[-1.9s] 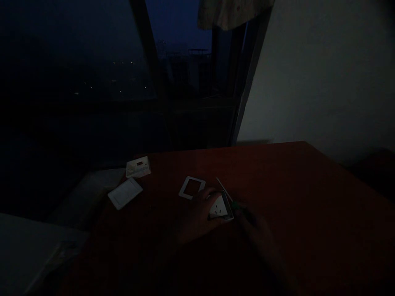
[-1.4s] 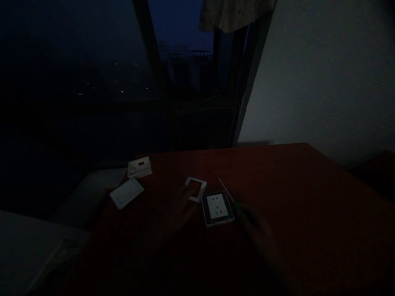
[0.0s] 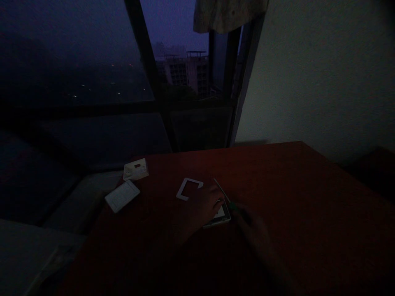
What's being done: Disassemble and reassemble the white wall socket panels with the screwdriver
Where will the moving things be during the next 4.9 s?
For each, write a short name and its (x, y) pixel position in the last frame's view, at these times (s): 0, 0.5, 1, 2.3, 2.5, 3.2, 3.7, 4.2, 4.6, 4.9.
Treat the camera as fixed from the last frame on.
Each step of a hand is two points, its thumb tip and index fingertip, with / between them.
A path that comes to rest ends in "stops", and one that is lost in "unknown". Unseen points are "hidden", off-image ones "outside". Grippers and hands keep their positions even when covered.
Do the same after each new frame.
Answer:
green-handled screwdriver: (232, 206) (232, 206) (232, 206) (253, 192) (261, 186) (248, 195) (249, 195) (233, 193) (231, 190) (229, 189)
left hand: (223, 203)/(225, 203) (223, 203)/(224, 205) (223, 204)/(225, 206) (216, 229)/(212, 195) stops
right hand: (235, 211)/(229, 206) (235, 211)/(229, 206) (235, 211)/(229, 206) (264, 199)/(262, 187) (267, 186)/(267, 173) (248, 184)/(249, 171) (250, 186)/(248, 176) (238, 194)/(229, 185) (234, 183)/(231, 179) (232, 188)/(227, 182)

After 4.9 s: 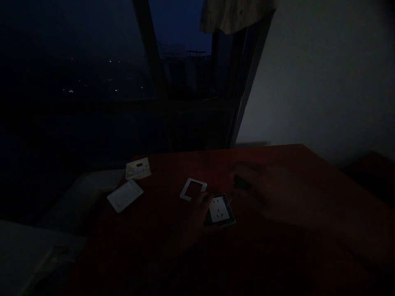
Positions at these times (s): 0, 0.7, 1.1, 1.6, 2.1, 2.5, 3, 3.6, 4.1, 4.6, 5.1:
right hand: (240, 189)/(235, 183) (243, 191)/(231, 179) (239, 188)/(229, 178) (238, 179)/(239, 175) (236, 183)/(235, 172) (235, 181)/(233, 173) (238, 188)/(226, 177) (232, 180)/(235, 175) (231, 177)/(228, 166) (235, 187)/(222, 175) (233, 179)/(234, 172)

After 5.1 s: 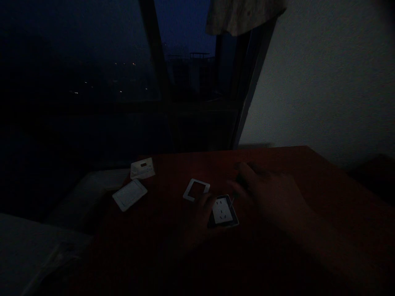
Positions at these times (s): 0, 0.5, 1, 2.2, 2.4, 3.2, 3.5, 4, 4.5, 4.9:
green-handled screwdriver: (238, 187) (240, 188) (240, 190) (241, 189) (241, 191) (239, 190) (241, 188) (241, 189) (258, 183) (241, 197)
left hand: (227, 231)/(222, 199) (222, 229)/(220, 198) (221, 228)/(219, 198) (223, 228)/(220, 198) (223, 229)/(220, 198) (223, 228)/(220, 198) (225, 229)/(220, 198) (225, 228)/(221, 198) (219, 226)/(215, 193) (158, 209)/(160, 199)
right hand: (237, 180)/(238, 173) (241, 186)/(236, 171) (248, 190)/(232, 165) (245, 186)/(236, 168) (244, 188)/(234, 171) (247, 190)/(234, 165) (241, 186)/(239, 168) (241, 187)/(243, 174) (262, 176)/(269, 170) (256, 199)/(254, 196)

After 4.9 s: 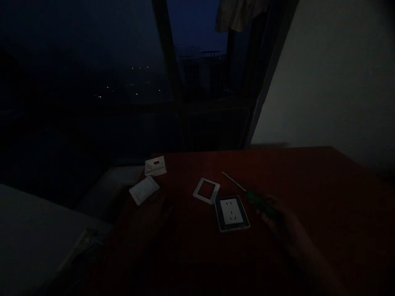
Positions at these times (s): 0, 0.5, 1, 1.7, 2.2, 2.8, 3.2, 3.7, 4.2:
left hand: (170, 204)/(172, 195) (163, 209)/(169, 205) (178, 210)/(183, 207) (217, 208)/(220, 211) (216, 209)/(219, 210) (220, 209)/(222, 214) (218, 210)/(223, 209) stops
right hand: (269, 201)/(267, 198) (263, 204)/(258, 201) stops

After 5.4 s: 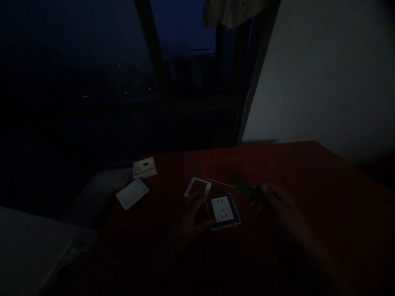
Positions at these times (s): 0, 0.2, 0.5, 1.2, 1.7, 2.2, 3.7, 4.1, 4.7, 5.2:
green-handled screwdriver: (243, 190) (248, 177) (241, 188) (236, 194) (235, 194) (230, 199) (215, 195) (217, 192) stops
left hand: (211, 220)/(210, 197) (219, 235)/(211, 196) (220, 233)/(212, 196) stops
right hand: (261, 187)/(254, 188) (257, 185)/(255, 175) (244, 183)/(246, 175) (238, 188)/(240, 182) (239, 189)/(239, 182) (238, 204)/(228, 196) (218, 196)/(206, 179) (219, 189)/(208, 176) (213, 189)/(210, 173) (212, 191)/(208, 174)

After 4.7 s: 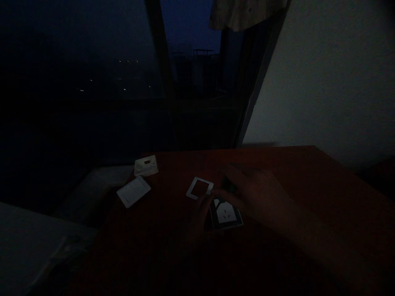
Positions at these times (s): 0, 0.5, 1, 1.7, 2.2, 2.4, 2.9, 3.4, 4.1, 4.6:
right hand: (220, 189)/(216, 172) (218, 191)/(214, 174) (225, 193)/(210, 172) (221, 192)/(215, 169) (224, 193)/(211, 172) (217, 189)/(218, 174) (221, 191)/(212, 169) (223, 196)/(207, 170) (217, 190)/(210, 171) (219, 190)/(211, 169)

